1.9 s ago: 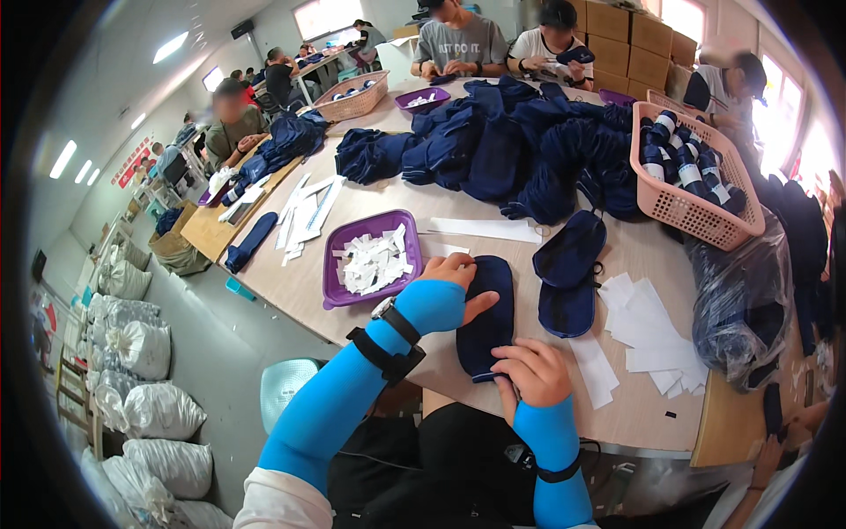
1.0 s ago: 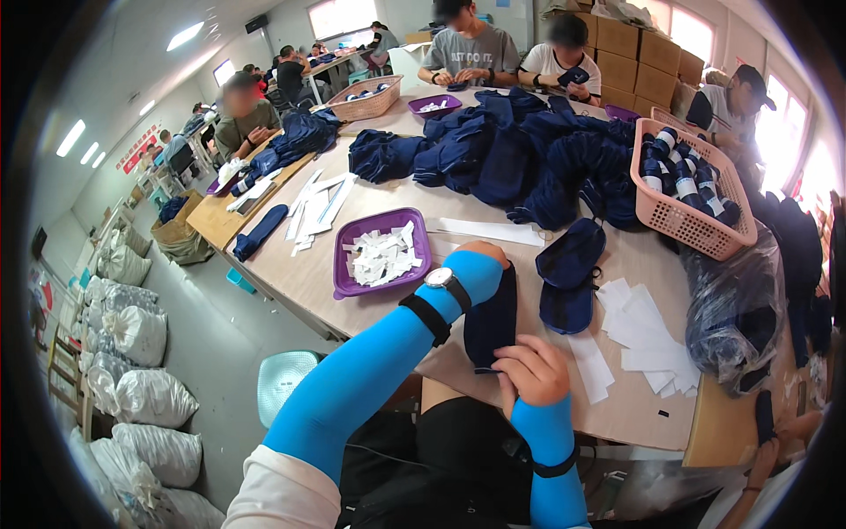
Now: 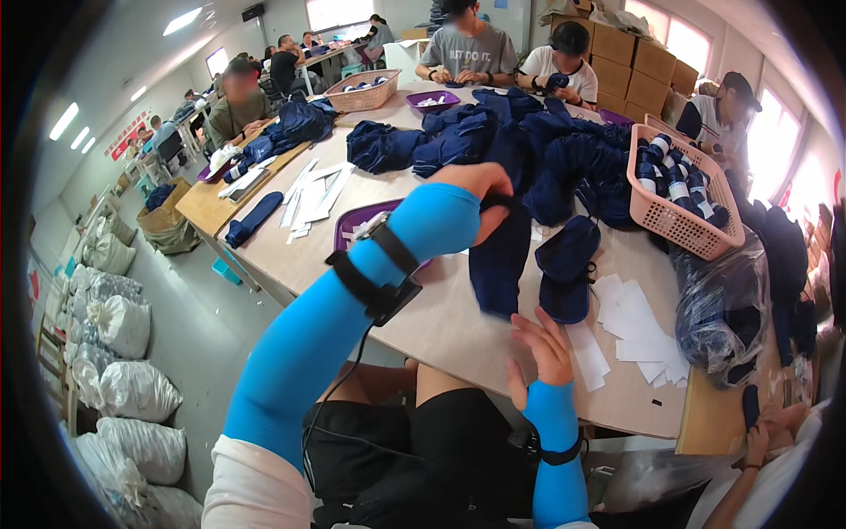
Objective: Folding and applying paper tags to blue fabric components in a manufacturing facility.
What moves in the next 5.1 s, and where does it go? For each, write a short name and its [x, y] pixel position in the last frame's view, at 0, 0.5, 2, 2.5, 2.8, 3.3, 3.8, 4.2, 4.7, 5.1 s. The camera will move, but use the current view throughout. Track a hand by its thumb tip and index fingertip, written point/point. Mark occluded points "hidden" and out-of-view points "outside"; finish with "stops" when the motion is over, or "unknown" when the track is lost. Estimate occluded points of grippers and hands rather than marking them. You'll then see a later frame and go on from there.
navy fabric slipper: [500, 258] [482, 312] [482, 285] [484, 288] [478, 286] [477, 290] [485, 314] stops
left hand: [498, 212]/[500, 192] [474, 367]/[488, 344] [513, 343]/[506, 290] [519, 347]/[521, 303] [517, 343]/[514, 291] [505, 353]/[508, 309] [495, 353]/[506, 313] [492, 342]/[492, 293] [502, 340]/[507, 291] [506, 341]/[505, 299]
right hand: [516, 360]/[516, 337] [535, 359]/[539, 330] [520, 367]/[516, 335] [523, 367]/[520, 336] [521, 368]/[516, 340] [514, 375]/[509, 343] [515, 376]/[512, 343] [515, 375]/[509, 339] [513, 371]/[510, 339] [515, 364]/[512, 337]

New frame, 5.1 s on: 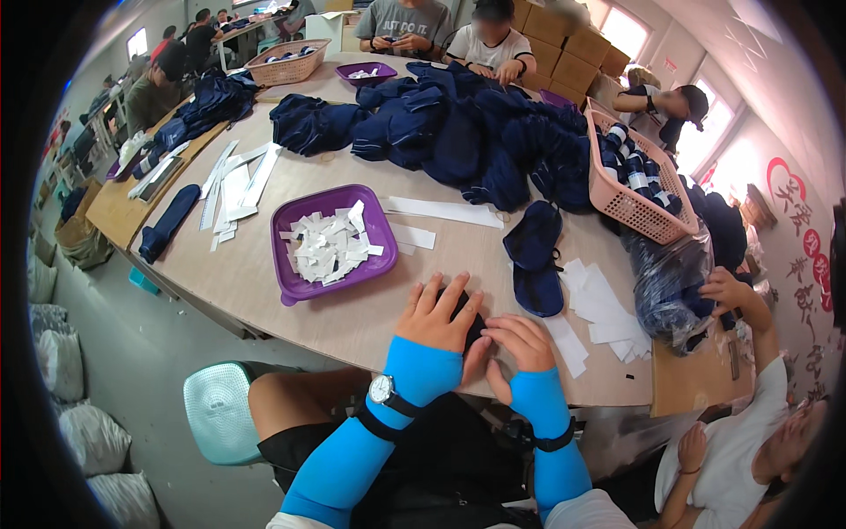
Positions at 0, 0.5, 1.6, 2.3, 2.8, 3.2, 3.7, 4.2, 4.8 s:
navy fabric slipper: [533, 235] [533, 235] [546, 226] [507, 406] [479, 404] [499, 417] [518, 412] [514, 423] [568, 441]
left hand: [484, 338]/[479, 295] [479, 338]/[475, 296] [471, 329]/[467, 283] [462, 387]/[471, 382] [425, 452]/[437, 424] [513, 448]/[496, 396] [515, 447]/[530, 427] [502, 460]/[521, 451] [520, 521]/[500, 515]
right hand: [496, 361]/[490, 334] [521, 353]/[517, 320] [563, 210]/[569, 207] [523, 377]/[516, 366] [498, 396]/[496, 371] [516, 442]/[504, 414] [535, 437]/[516, 385] [520, 443]/[493, 423] [599, 384]/[576, 381]

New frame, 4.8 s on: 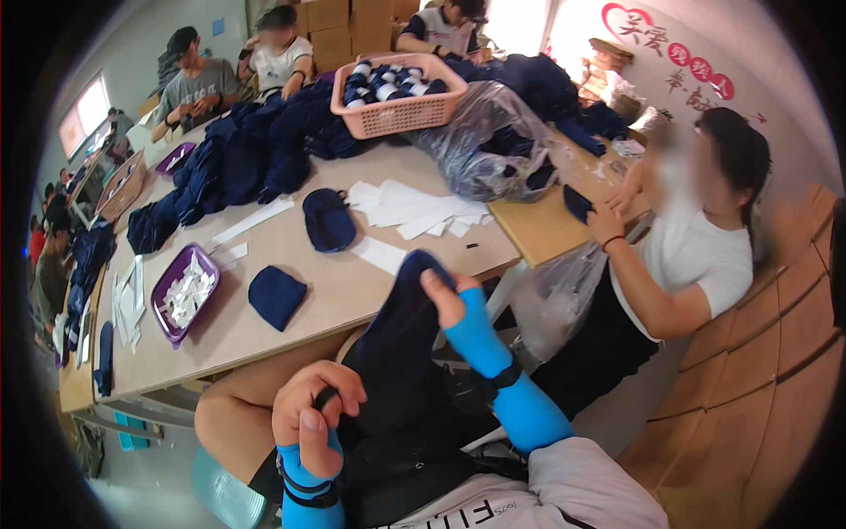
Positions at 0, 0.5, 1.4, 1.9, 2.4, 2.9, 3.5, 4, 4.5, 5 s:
navy fabric slipper: [276, 296] [276, 296] [276, 296] [292, 287] [293, 313] [311, 280] [315, 282] [327, 285] [332, 292] [329, 285]
navy fabric slipper: [397, 331] [397, 336] [404, 304] [333, 270] [324, 292] [294, 262] [297, 263] [307, 265] [312, 267] [316, 268]
left hand: [314, 407]/[340, 419] [382, 360]/[381, 335] [403, 341]/[403, 325] [312, 304]/[282, 267] [294, 343]/[288, 310] [315, 303]/[312, 276] [324, 308]/[327, 284] [354, 323]/[349, 290] [343, 330]/[341, 309] [326, 297]/[326, 291]
right hand: [425, 269]/[415, 280] [384, 342]/[363, 351] [411, 302]/[402, 320] [317, 269]/[322, 251] [353, 307]/[340, 291] [333, 302]/[329, 285] [349, 304]/[348, 292] [371, 315]/[356, 289] [367, 315]/[359, 303] [339, 289]/[349, 287]

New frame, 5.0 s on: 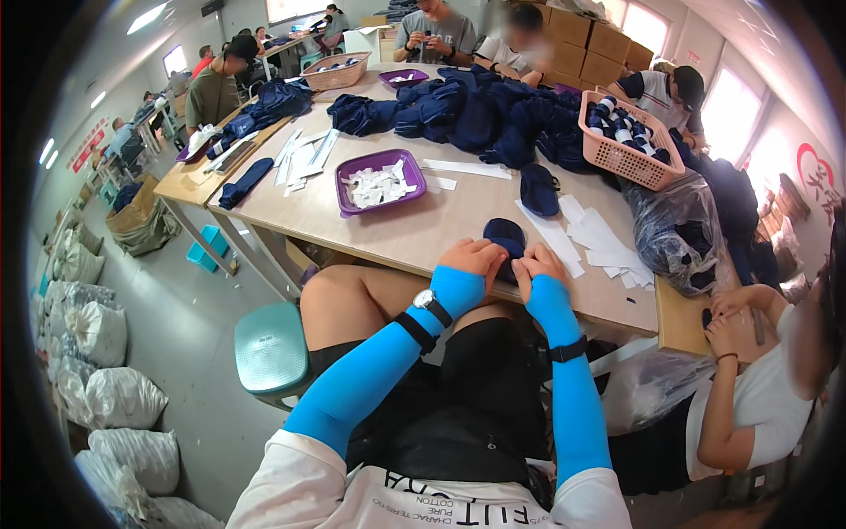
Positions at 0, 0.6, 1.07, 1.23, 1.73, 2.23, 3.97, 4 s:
navy fabric slipper: [506, 255] [510, 264] [514, 258] [513, 261] [513, 259] [514, 257] [509, 276] [510, 278]
navy fabric slipper: [504, 235] [509, 245] [513, 244] [511, 244] [512, 246] [510, 245] [506, 275] [508, 277]
left hand: [497, 262]/[501, 258] [499, 293]/[503, 269] [507, 261]/[505, 256] [510, 250]/[502, 253] [506, 251]/[507, 245] [506, 260]/[507, 246] [501, 291]/[505, 258] [500, 292]/[505, 261]
right hand: [511, 264]/[518, 268] [516, 270]/[522, 273] [517, 265]/[524, 261] [521, 251]/[523, 255] [517, 243]/[521, 251] [523, 243]/[523, 244] [517, 248]/[519, 255] [519, 250]/[520, 258]

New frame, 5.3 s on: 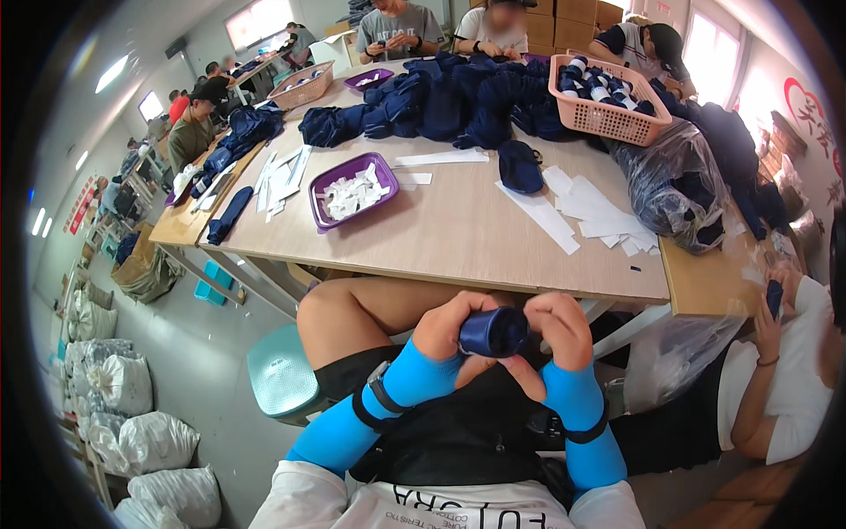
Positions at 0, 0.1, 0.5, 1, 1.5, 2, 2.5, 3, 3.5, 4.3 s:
navy fabric slipper: [492, 332] [501, 313] [488, 231] [481, 233] [482, 236] stops
navy fabric slipper: [492, 332] [501, 313] [488, 231] [477, 220] [472, 205] [471, 207] [472, 209] [470, 209] [472, 202] [477, 204]
left hand: [504, 357]/[492, 313] [510, 348]/[499, 288] [488, 257]/[474, 207] [469, 214]/[447, 194] [474, 242]/[459, 210] [488, 274]/[476, 234] [484, 269]/[475, 237] [483, 271]/[478, 240] [480, 265]/[480, 250] [483, 264]/[480, 254]
right hand: [500, 351]/[519, 326] [492, 336]/[508, 286] [489, 226]/[493, 216] [496, 240]/[503, 207] [499, 260]/[504, 212] [498, 258]/[503, 207] [494, 258]/[494, 212] [489, 259]/[499, 211] [510, 279]/[511, 266] [500, 282]/[500, 272]

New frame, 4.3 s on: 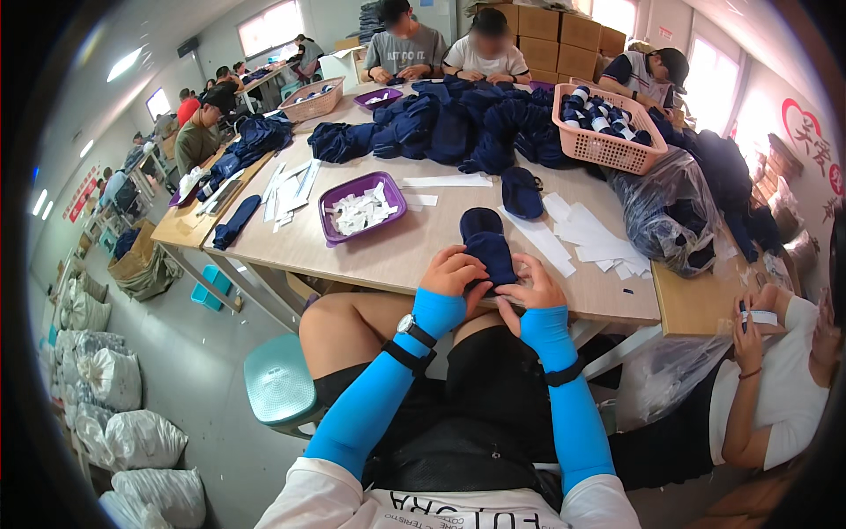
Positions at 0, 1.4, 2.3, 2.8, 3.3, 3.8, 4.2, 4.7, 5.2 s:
navy fabric slipper: [490, 259] [495, 284] [500, 267] [495, 261] [494, 261] [498, 275] [499, 295] [509, 333] [506, 364]
navy fabric slipper: [482, 226] [493, 264] [500, 267] [492, 257] [494, 261] [498, 275] [499, 295] [509, 333] [506, 364]
left hand: [485, 283]/[483, 274] [480, 305]/[488, 283] [488, 254]/[484, 259] [491, 267]/[490, 256] [493, 249]/[487, 255] [502, 290]/[497, 263] [491, 307]/[489, 284] [508, 356]/[510, 316] [511, 388]/[514, 354]
right hand: [501, 302]/[501, 292] [501, 281]/[511, 287] [505, 252]/[512, 265] [506, 241]/[513, 246] [497, 239]/[502, 248] [499, 244]/[505, 257] [502, 265]/[513, 272] [501, 348]/[519, 322] [514, 371]/[527, 358]

